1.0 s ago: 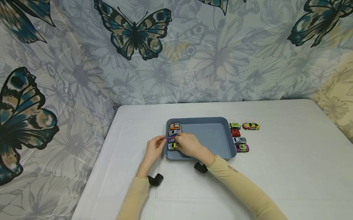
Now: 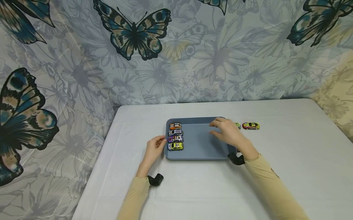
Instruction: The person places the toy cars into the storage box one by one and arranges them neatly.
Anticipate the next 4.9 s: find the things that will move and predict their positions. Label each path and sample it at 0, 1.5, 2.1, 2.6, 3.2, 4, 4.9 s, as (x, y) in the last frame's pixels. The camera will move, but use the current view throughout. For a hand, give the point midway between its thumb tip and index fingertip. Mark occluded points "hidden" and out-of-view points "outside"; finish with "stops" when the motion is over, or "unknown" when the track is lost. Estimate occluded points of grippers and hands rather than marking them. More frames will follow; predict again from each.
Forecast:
yellow and red toy car: (251, 126) (251, 126) (251, 125) (251, 125) (250, 121) (231, 126) (201, 143)
right hand: (215, 131) (260, 124) (259, 125) (259, 124) (259, 121) (239, 127) (208, 145)

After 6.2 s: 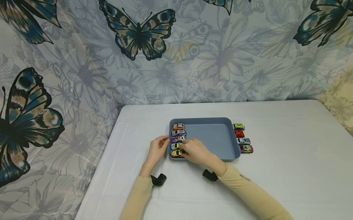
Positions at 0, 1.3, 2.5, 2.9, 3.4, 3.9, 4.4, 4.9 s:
right hand: (186, 155) (184, 154) (237, 141) (249, 144) (252, 149) (252, 149) (253, 149) (257, 146)

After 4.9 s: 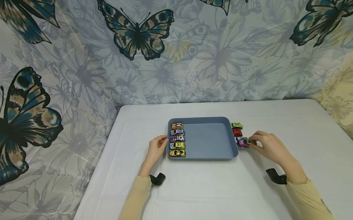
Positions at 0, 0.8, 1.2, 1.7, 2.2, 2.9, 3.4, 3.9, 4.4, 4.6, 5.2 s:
purple and green toy car: (245, 143) (236, 133) (223, 130) (208, 128) (202, 126) (194, 126) stops
right hand: (254, 144) (244, 135) (232, 131) (216, 129) (208, 127) (201, 126) (199, 125) (199, 125) (200, 125) (199, 125) (203, 125)

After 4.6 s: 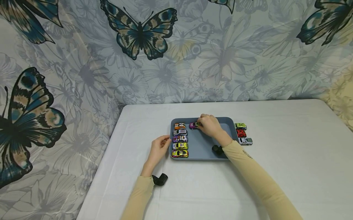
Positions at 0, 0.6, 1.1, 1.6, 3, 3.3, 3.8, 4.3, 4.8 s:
white and black toy car: (245, 141) (245, 141) (245, 141) (245, 141) (246, 141) (246, 141) (247, 139) (246, 132) (234, 127)
right hand: (202, 126) (206, 125) (222, 127) (241, 132) (252, 141) (252, 141) (256, 139) (256, 134) (243, 128)

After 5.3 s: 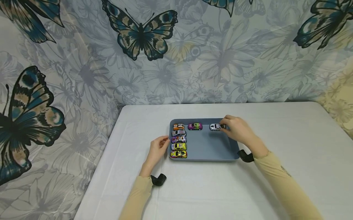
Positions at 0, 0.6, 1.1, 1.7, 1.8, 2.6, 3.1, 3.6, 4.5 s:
white and black toy car: (217, 127) (206, 129) (199, 130) (197, 132) stops
right hand: (225, 128) (213, 130) (206, 131) (203, 132) (203, 132) (202, 133) (204, 131) (218, 128) (246, 132)

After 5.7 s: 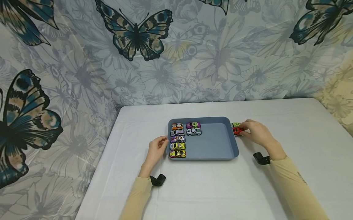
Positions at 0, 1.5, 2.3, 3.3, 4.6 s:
red toy car: (239, 131) (217, 128) (203, 136) (194, 138) (194, 138)
right hand: (245, 131) (224, 129) (209, 136) (200, 138) (204, 128)

